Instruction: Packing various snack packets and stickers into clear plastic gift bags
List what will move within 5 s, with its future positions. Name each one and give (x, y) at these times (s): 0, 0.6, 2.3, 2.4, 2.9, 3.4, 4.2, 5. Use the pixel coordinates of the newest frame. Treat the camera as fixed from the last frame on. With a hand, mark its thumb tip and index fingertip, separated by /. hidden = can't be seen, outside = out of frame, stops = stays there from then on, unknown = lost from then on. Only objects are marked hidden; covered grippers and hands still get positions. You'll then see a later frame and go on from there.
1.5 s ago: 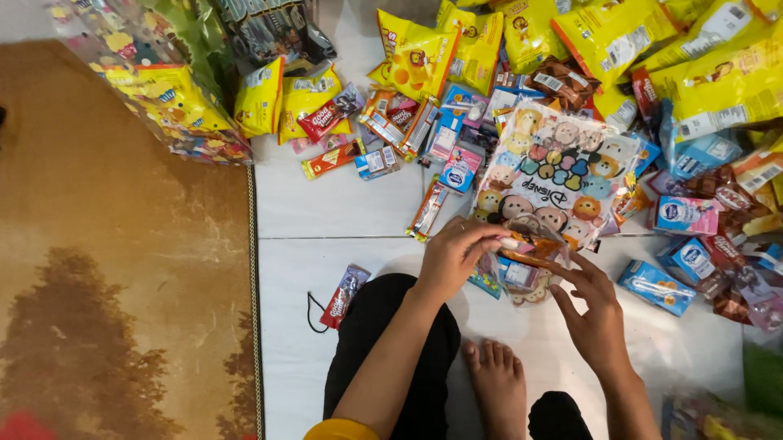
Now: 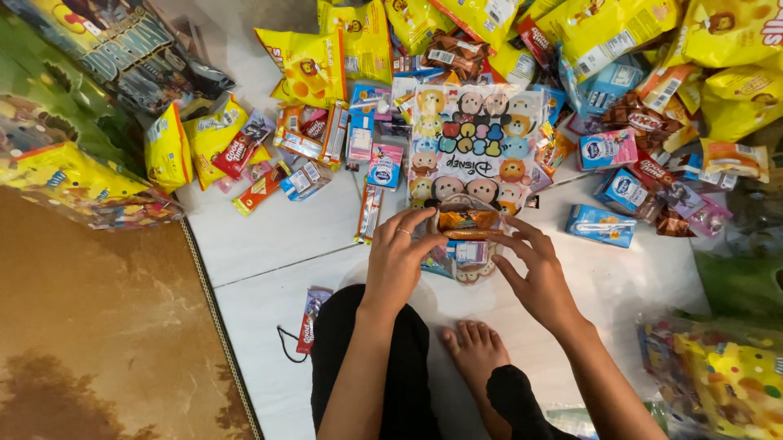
yellow Chiki Balls snack bag: (732, 29) (732, 29) (763, 11) (776, 14) (584, 172) (502, 233) (490, 245) (491, 246)
left hand: (428, 240)/(443, 242) (425, 242)/(428, 250) (432, 252)/(435, 258) (413, 261)/(438, 254) (416, 256)/(440, 255) (416, 253)/(427, 252) (416, 250)/(433, 248) (416, 250)/(433, 249)
right hand: (496, 256)/(490, 234) (495, 256)/(491, 234) (741, 38)/(748, 49) (744, 51)/(755, 55) (583, 200)/(600, 163) (519, 241)/(528, 209) (513, 250)/(511, 219) (516, 252)/(516, 215)

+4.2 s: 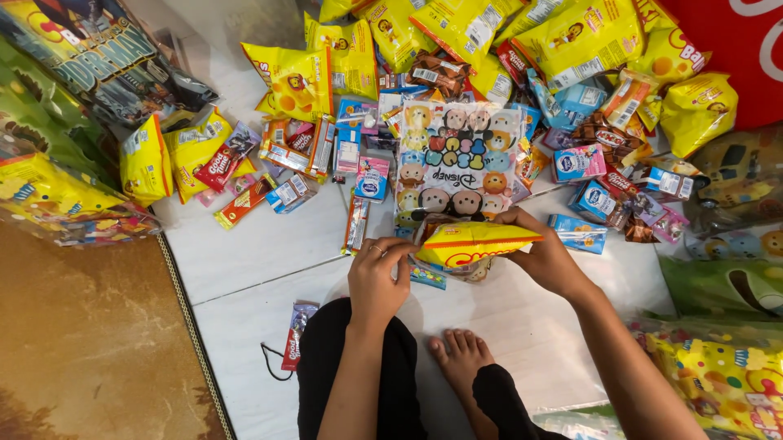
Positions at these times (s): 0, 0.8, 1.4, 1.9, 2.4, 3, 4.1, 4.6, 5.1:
Disney Tsum Tsum plastic gift bag: (458, 175) (458, 176) (460, 177) (460, 177) (460, 177) (460, 177) (464, 258) (426, 316) (299, 359)
yellow Chiki Balls snack bag: (475, 243) (475, 245) (476, 246) (476, 245) (476, 245) (478, 244) (480, 296) hidden hidden
left hand: (402, 253)/(418, 250) (402, 253)/(419, 251) (403, 253)/(418, 251) (402, 253)/(418, 251) (402, 252)/(418, 252) (411, 257)/(419, 251) (338, 247)/(363, 259) (150, 296)/(187, 305) outside
right hand: (493, 251)/(491, 222) (496, 254)/(495, 219) (497, 259)/(497, 246) (495, 261)/(500, 251) (496, 261)/(501, 250) (498, 258)/(498, 255) (604, 238)/(555, 158) (702, 179)/(623, 102) (392, 262)/(400, 259)

